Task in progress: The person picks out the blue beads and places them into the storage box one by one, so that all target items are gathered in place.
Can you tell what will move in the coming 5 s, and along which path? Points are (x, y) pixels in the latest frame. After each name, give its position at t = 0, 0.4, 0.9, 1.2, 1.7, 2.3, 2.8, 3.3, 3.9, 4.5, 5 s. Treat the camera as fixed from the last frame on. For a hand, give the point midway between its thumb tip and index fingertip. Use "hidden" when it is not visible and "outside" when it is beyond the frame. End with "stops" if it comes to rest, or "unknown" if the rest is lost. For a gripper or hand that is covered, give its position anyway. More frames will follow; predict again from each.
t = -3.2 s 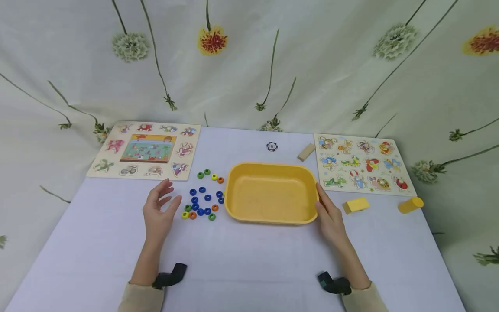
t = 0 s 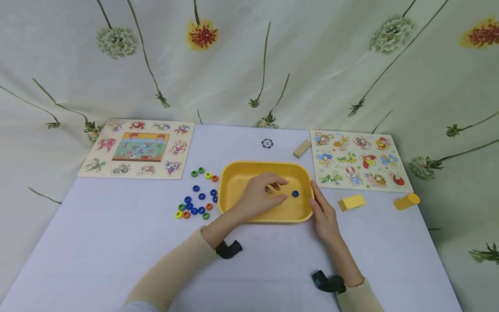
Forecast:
blue bead: (188, 199) (188, 199) (188, 199) (188, 199) (186, 196) (264, 182) (289, 192) stops
left hand: (276, 189) (183, 181) (167, 188) (174, 193) (178, 194) (255, 182) (280, 192) (279, 189) (182, 177) (185, 184) (187, 186)

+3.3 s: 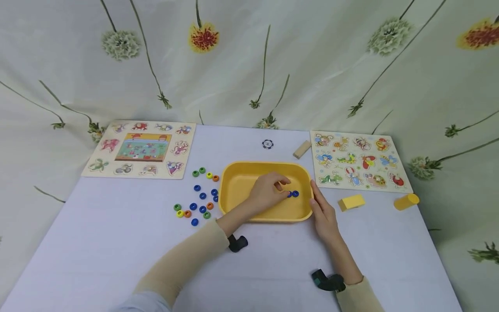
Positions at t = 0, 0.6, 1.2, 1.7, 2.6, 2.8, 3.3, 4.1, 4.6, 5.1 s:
blue bead: (197, 188) (197, 188) (197, 188) (197, 188) (274, 182) (281, 188) (285, 191) stops
left hand: (279, 188) (184, 177) (186, 184) (188, 186) (265, 183) (272, 189) (276, 191) (222, 183) (188, 184) (194, 191)

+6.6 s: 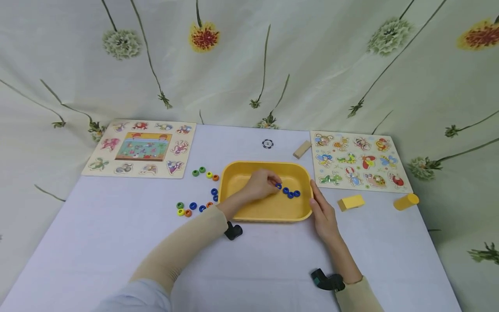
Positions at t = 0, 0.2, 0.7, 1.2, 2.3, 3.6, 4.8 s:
blue bead: (214, 192) (214, 192) (214, 192) (214, 192) (214, 192) (269, 186) (271, 192)
left hand: (270, 187) (272, 189) (276, 191) (201, 179) (206, 191) (260, 188) (202, 192)

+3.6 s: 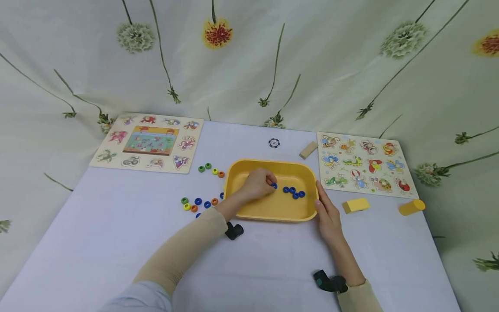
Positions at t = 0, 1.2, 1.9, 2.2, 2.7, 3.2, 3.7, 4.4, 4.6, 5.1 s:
blue bead: (222, 196) (222, 196) (219, 194) (213, 180) (259, 183) (282, 195) (291, 203) stops
left hand: (266, 187) (209, 189) (214, 192) (210, 181) (253, 184) (274, 196) (274, 194) (180, 187) (183, 191) (192, 198)

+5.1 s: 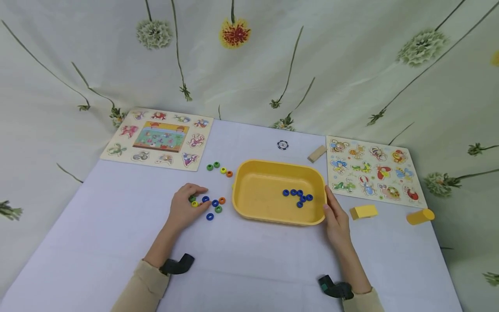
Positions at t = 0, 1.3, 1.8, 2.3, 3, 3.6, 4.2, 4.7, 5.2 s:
blue bead: (206, 199) (289, 190) (291, 196) (297, 199) stops
blue bead: (210, 217) (210, 217) (210, 217) (210, 217) (210, 217) (210, 217) (210, 215) (251, 183) (281, 188)
left hand: (200, 195) (282, 192) (283, 196) (270, 199) (191, 202) (199, 209) (201, 215) (243, 184) (272, 190)

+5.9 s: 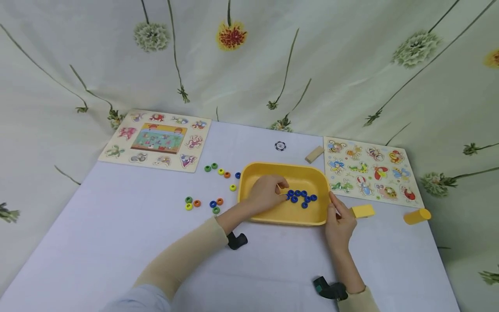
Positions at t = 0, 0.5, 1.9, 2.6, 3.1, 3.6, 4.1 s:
blue bead: (238, 175) (238, 175) (236, 166) (283, 186) (284, 191) stops
left hand: (276, 191) (222, 159) (228, 168) (274, 186) (275, 187) (220, 190) (205, 198)

